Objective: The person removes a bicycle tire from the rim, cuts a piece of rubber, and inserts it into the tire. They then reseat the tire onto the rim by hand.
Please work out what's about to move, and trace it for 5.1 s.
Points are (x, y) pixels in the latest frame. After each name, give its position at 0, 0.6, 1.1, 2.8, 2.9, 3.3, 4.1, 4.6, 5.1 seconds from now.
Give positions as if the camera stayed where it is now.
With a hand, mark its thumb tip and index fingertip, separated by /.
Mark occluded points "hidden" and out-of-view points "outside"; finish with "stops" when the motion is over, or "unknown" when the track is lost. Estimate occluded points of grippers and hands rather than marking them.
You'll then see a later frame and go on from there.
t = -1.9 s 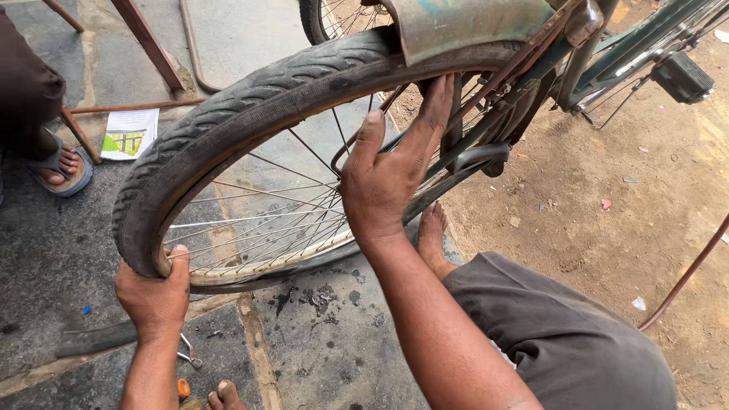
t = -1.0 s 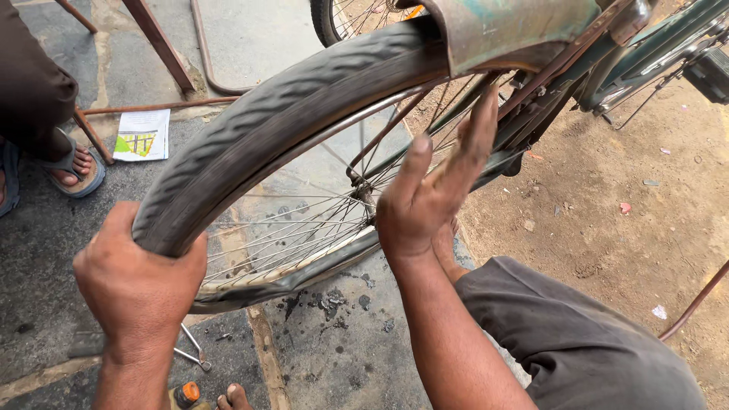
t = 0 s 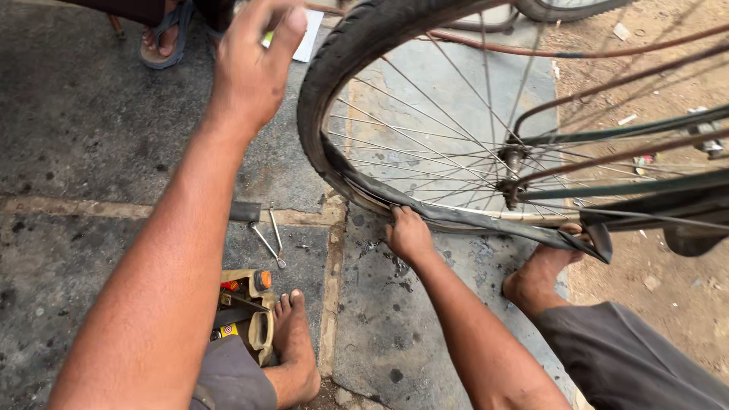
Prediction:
bicycle wheel with black tire: (501, 142) (515, 134) stops
short piece of dark rubber: (240, 212) (226, 211) (263, 208) (361, 278) (358, 262) (334, 255) (302, 240) (299, 249) (331, 267)
brass-handled scissors: hidden hidden hidden hidden (1, 323) (316, 329) (325, 302) (398, 399) (400, 392)
left hand: (301, 44)/(290, 36) (240, 212)/(224, 225) (259, 212)/(256, 211) unknown
right hand: (387, 227)/(393, 210) (395, 244)/(398, 224) (387, 238)/(392, 222) (370, 291)/(373, 286) (363, 275)/(365, 270) (358, 274)/(359, 258) (344, 339)/(357, 308) outside outside/(387, 405)

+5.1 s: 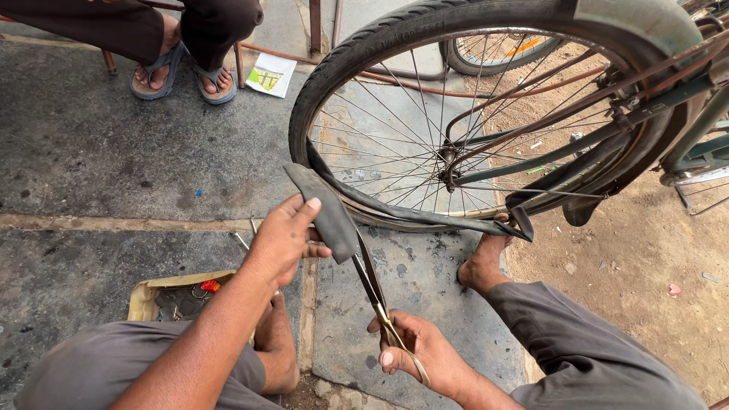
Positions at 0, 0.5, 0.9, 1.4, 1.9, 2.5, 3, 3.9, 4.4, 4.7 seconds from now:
short piece of dark rubber: (327, 212) (346, 221) (347, 224) (362, 244) (357, 244) (363, 269) (368, 285) (353, 273) (344, 271) (333, 286)
brass-handled scissors: (382, 311) (385, 309) (383, 307) (388, 312) (383, 315) (383, 313) (383, 311) (391, 306) (407, 320) (425, 302)
left hand: (317, 202)/(328, 201) (345, 236)/(349, 220) (347, 237)/(352, 227) (363, 267)/(366, 259) (352, 245)/(355, 243) (355, 251)/(356, 250) (365, 266)/(369, 271) (347, 259)/(350, 261) (337, 263)/(334, 254) (340, 273)/(328, 265)
right hand: (381, 353)/(372, 332) (380, 345)/(371, 322) (373, 344)/(378, 333) (370, 343)/(378, 332) (368, 349)/(381, 344) (364, 345)/(385, 347) (364, 340)/(379, 341) (375, 335)/(390, 332) (418, 355)/(423, 325) (366, 279)/(370, 266)

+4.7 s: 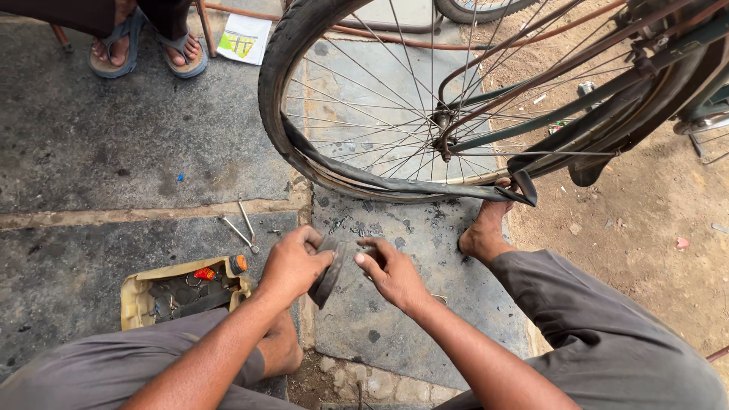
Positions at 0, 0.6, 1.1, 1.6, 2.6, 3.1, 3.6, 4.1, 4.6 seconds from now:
long dark inner tube: (416, 187) (416, 187) (416, 187) (416, 187) (407, 162) (409, 165) (403, 172) stops
short piece of dark rubber: (327, 272) (342, 259) (350, 263) (342, 233) (334, 267) (320, 172) (315, 171) (315, 176) (322, 180)
left hand: (333, 259)/(320, 252) (304, 255)/(310, 249) (309, 236)/(299, 229) (331, 220)/(339, 216) (306, 167)/(300, 164) (309, 171)/(325, 149) (307, 173)/(310, 168) (302, 173)/(300, 165) (308, 178)/(309, 175)
right hand: (362, 262)/(365, 248) (372, 267)/(364, 248) (354, 253)/(362, 248) (347, 253)/(350, 242) (340, 253)/(338, 252) (318, 179)/(314, 174) (328, 186)/(316, 176) (328, 187)/(310, 180) (328, 192)/(321, 182)

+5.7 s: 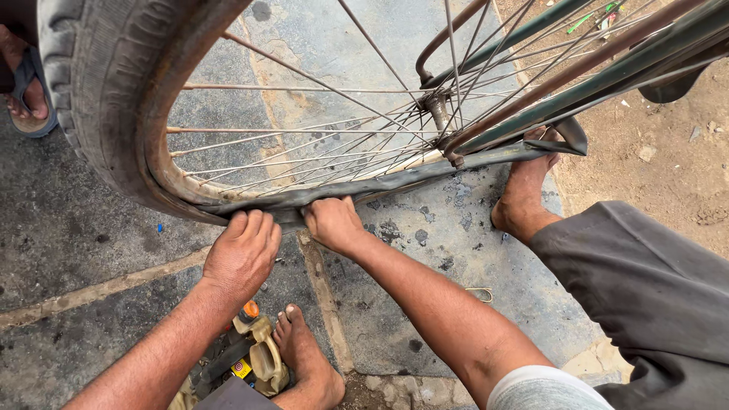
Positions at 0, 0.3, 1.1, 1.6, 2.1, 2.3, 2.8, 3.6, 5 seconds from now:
bicycle wheel with black tire: (410, 97) (414, 96) (413, 98) (409, 99) (409, 105) (406, 107) (411, 102) (420, 113) (419, 97)
left hand: (262, 249)/(260, 233) (268, 246)/(266, 237) (268, 243)/(265, 238) (267, 245)/(266, 236) (268, 244)/(263, 240) (268, 244)/(264, 239) (269, 248)/(267, 229) (271, 250)/(269, 231) (274, 257)/(272, 240)
right hand: (307, 213)/(313, 221) (305, 221)/(304, 214) (291, 227)/(291, 221) (288, 223)/(295, 212) (291, 220)/(295, 212) (299, 211)/(303, 206) (283, 228)/(286, 218) (281, 213)/(286, 207) (300, 259)/(287, 226)

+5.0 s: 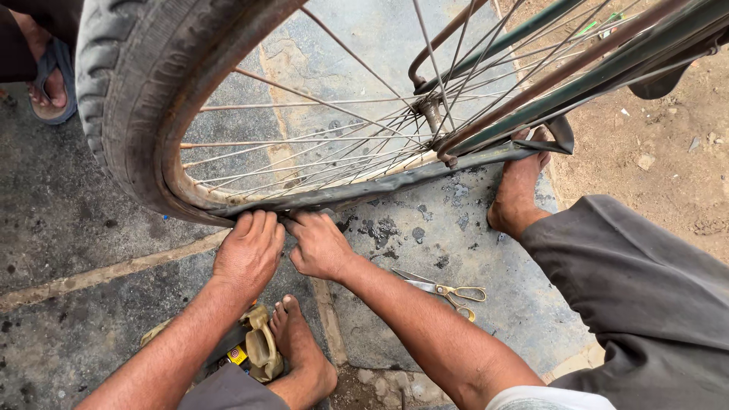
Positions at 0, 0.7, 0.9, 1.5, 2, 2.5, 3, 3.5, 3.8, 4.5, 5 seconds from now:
bicycle wheel with black tire: (410, 97) (417, 92) (428, 90) (426, 101) (421, 103) (428, 104) (419, 103) (424, 108) (431, 106) (421, 99) (422, 104)
short piece of dark rubber: (284, 216) (269, 230) (271, 231) (276, 233) (281, 236) (287, 226) (278, 237) (278, 232) (276, 229) (285, 227) (292, 226)
left hand: (268, 247)/(266, 231) (160, 164)/(207, 138) (216, 175)/(238, 173) (205, 160)/(222, 161) (202, 161)/(212, 184) (207, 170)/(221, 165) (190, 163)/(215, 177) (196, 157)/(217, 171) (94, 179)/(119, 193) (271, 244)/(272, 227) (265, 245)/(258, 230)
right hand: (294, 250)/(283, 218) (294, 264)/(280, 226) (291, 263)/(284, 218) (292, 260)/(288, 215) (311, 262)/(300, 223) (306, 253)/(306, 216) (295, 249)/(297, 226) (291, 242)/(298, 235) (288, 241)/(293, 234) (289, 242)/(290, 232) (327, 227)/(305, 217)

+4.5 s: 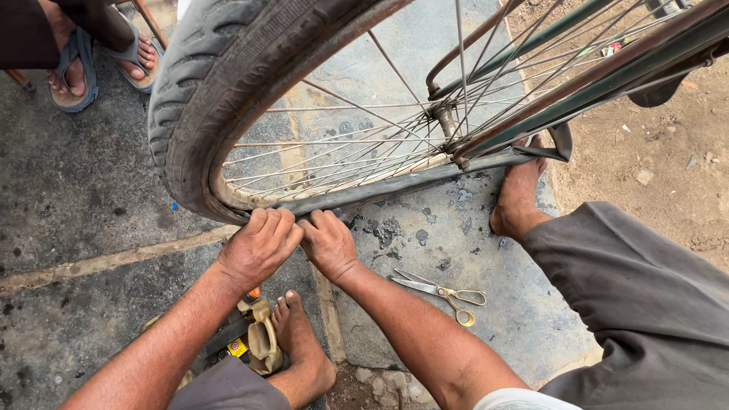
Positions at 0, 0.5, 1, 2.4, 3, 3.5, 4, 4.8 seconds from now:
long dark inner tube: (399, 183) (398, 187) (398, 192) (400, 191) (403, 260) (421, 238) stops
short piece of dark rubber: (297, 221) (304, 220) (296, 227) (253, 214) (209, 223) (225, 232) (217, 203) (227, 210)
left hand: (283, 236)/(285, 220) (276, 237)/(270, 223) (274, 244)/(281, 214) (226, 204)/(245, 181) (222, 179)/(210, 149) (222, 202)/(157, 162) (268, 226)/(271, 206) (232, 263)/(257, 234)
right hand: (299, 236)/(300, 226) (335, 224)/(314, 213) (314, 234)/(297, 213) (280, 217)/(287, 194) (234, 215)/(240, 186) (325, 231)/(333, 190) (318, 216)/(322, 211) (300, 228)/(295, 212)

